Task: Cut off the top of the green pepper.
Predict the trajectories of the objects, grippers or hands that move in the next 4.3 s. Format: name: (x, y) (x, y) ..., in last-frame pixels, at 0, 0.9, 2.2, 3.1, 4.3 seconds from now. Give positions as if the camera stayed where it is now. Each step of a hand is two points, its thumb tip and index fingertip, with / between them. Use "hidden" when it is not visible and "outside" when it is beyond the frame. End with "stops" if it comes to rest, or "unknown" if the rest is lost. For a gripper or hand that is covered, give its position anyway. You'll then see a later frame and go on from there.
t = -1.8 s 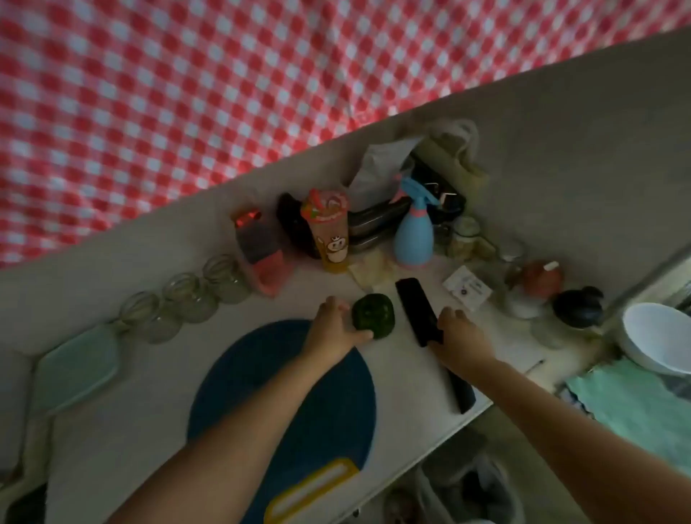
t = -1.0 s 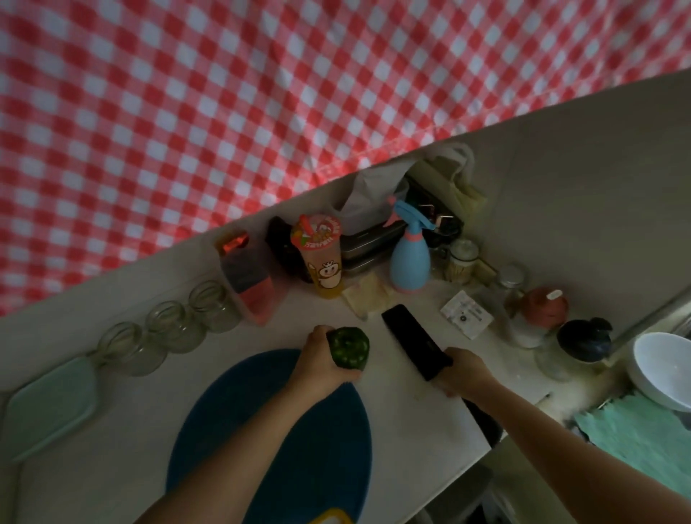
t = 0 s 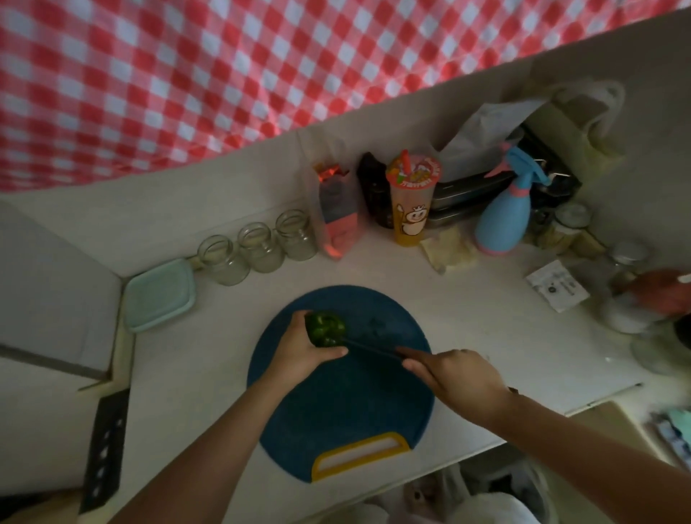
green bell pepper: (325, 330) (334, 326) (336, 324) (337, 321) (326, 333)
black kitchen knife: (402, 358) (409, 349) (400, 358) (392, 359) (398, 377)
left hand: (348, 353)/(320, 315) (351, 340)/(331, 314) (351, 344)/(331, 316) (359, 335)/(321, 310) (341, 355)/(326, 323)
right hand: (427, 375)/(392, 339) (408, 348)/(398, 341) (398, 364)/(403, 349) (390, 366)/(398, 346) (401, 375)/(412, 383)

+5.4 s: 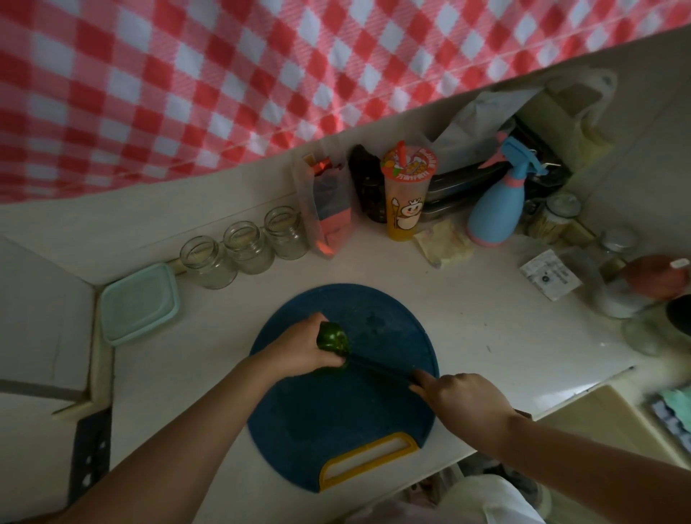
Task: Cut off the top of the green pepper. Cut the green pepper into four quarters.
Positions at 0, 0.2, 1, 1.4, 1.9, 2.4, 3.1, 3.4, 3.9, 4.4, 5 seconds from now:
green bell pepper: (331, 338) (332, 338) (333, 343) (336, 347) (331, 355) (325, 365) (325, 366) (316, 361) (318, 359) (310, 359) (301, 361)
black kitchen knife: hidden hidden (411, 380) hidden hidden hidden (402, 388) (414, 381) (425, 357) (451, 297) (448, 300)
green pepper stem piece: hidden hidden hidden hidden (354, 346) (350, 347) (344, 347) (353, 361) stops
left hand: (346, 363)/(335, 333) (346, 363)/(336, 333) (353, 360)/(333, 329) (357, 360)/(333, 326) (344, 352)/(336, 325) (326, 349)/(327, 338) (324, 352)/(323, 338) (325, 348)/(326, 330) (333, 392)/(326, 325) (325, 392)/(313, 329) (324, 387)/(300, 337)

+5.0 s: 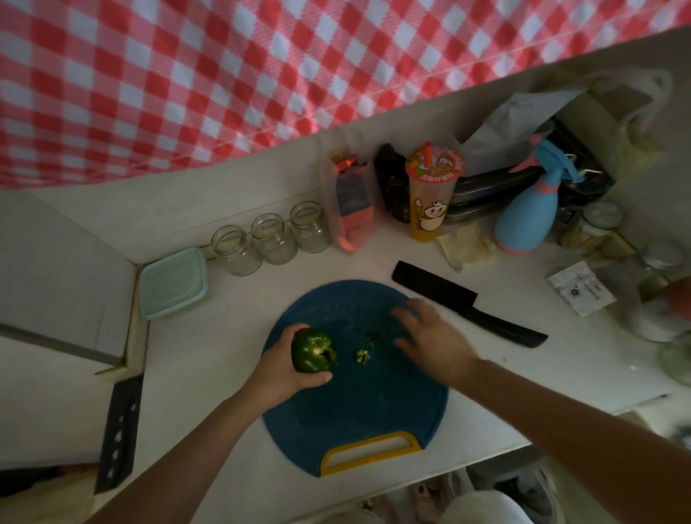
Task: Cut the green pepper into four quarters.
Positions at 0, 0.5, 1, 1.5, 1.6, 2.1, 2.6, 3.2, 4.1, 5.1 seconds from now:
green bell pepper: (313, 351) (314, 361) (321, 348) (434, 364) (443, 371) (451, 381) (456, 382) (448, 372) (363, 350) (362, 353)
black kitchen knife: (466, 304) (466, 304) (466, 304) (466, 304) (466, 304) (466, 304) (466, 304) (466, 304) (451, 301) (387, 358)
left hand: (333, 378)/(314, 328) (337, 385)/(311, 336) (342, 376)/(320, 325) (443, 400)/(445, 339) (452, 408)/(455, 349) (457, 421)/(459, 354) (464, 425)/(464, 350) (461, 414)/(452, 347) (377, 365)/(356, 310) (370, 353)/(357, 329)
right hand: (398, 341)/(395, 305) (396, 380)/(373, 367) (420, 331)/(407, 327) (600, 486)/(587, 478) (600, 511)/(590, 509) (635, 522)/(614, 518) (599, 514)/(585, 495) (549, 450)/(564, 447) (458, 318)/(461, 305) (403, 391)/(406, 343)

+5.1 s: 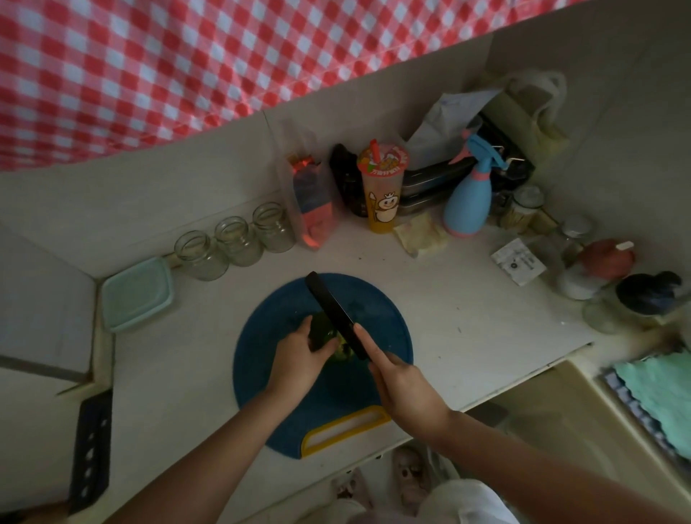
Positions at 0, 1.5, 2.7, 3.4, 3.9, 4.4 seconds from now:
black kitchen knife: (352, 336) (335, 327) (339, 337) (342, 343) (334, 344) (327, 346)
left hand: (338, 336)/(324, 317) (324, 325)/(319, 319) (328, 332)/(305, 312) (338, 345)/(314, 320) (331, 353)/(308, 326) (330, 352)/(306, 325)
right hand: (369, 364)/(366, 319) (354, 369)/(348, 321) (352, 363)/(344, 325) (359, 380)/(345, 338) (354, 379)/(334, 332) (343, 377)/(329, 340)

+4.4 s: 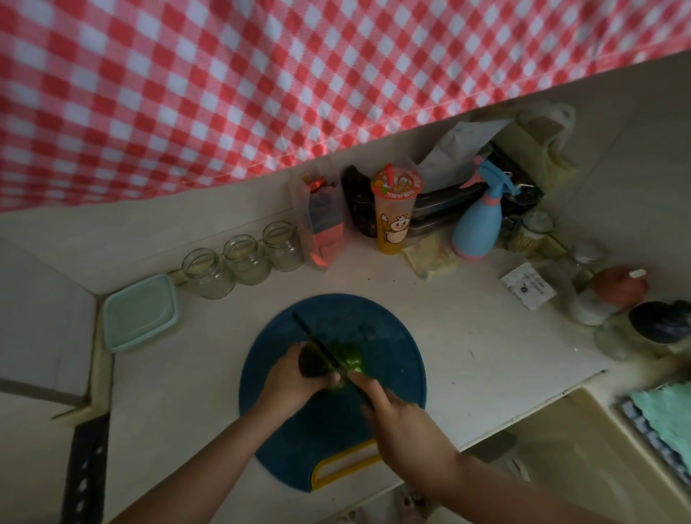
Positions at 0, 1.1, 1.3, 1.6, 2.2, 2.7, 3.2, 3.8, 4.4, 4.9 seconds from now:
green bell pepper: (329, 362) (336, 351) (336, 353) (320, 354) (320, 361) (323, 354) (319, 356) (321, 352) (329, 354) (317, 348)
black kitchen knife: (343, 372) (376, 350) (374, 359) (360, 370) (354, 368) (357, 348) (352, 346) (353, 347) (362, 332) (343, 317)
left hand: (343, 377)/(317, 348) (341, 339)/(330, 333) (336, 341)/(322, 333) (317, 343)/(308, 328) (332, 376)/(310, 337) (327, 359)/(305, 326) (293, 331)/(288, 321) (316, 372)/(309, 341) (315, 344)/(307, 334) (311, 338)/(303, 319)
right hand: (360, 405)/(346, 366) (385, 365)/(376, 336) (383, 377)/(375, 347) (370, 391)/(361, 358) (360, 385)/(354, 353) (333, 378)/(353, 323) (332, 370)/(353, 323) (332, 364)/(351, 329) (342, 346)/(360, 324) (325, 331)/(344, 310)

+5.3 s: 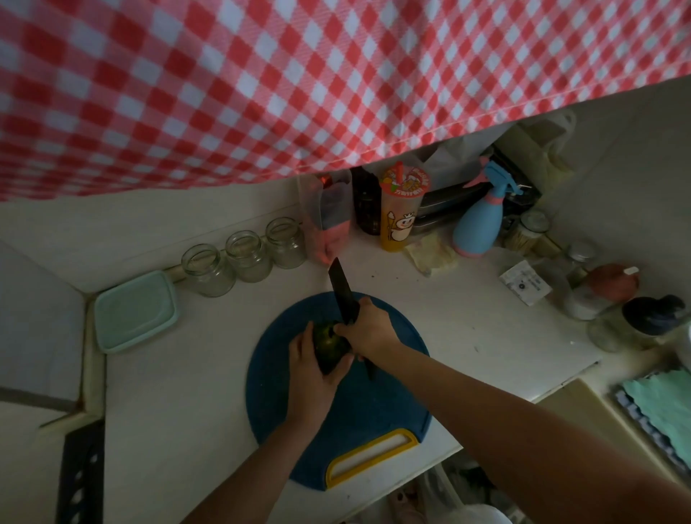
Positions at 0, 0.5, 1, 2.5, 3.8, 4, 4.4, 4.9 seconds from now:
green bell pepper: (329, 346) (325, 342) (320, 345) (356, 356) (359, 362) (359, 362) (359, 362) (383, 373)
black kitchen knife: (352, 314) (367, 329) (357, 352) (397, 371) (328, 385) (318, 374) (379, 352) (413, 369)
green pepper quarter: hidden hidden hidden hidden (300, 377) (299, 381) (294, 372) (287, 361)
left hand: (348, 352)/(313, 321) (341, 349)/(309, 320) (337, 350)/(316, 323) (353, 341)/(333, 321) (303, 369)/(299, 383) (303, 375)/(297, 385) (325, 342)/(322, 309) (372, 355)/(362, 357)
right hand: (335, 326)/(351, 311) (366, 328)/(374, 329) (362, 357)/(363, 344) (402, 388)/(402, 382) (336, 405)/(335, 393) (327, 395)/(328, 381) (381, 364)/(386, 362) (412, 384)/(419, 388)

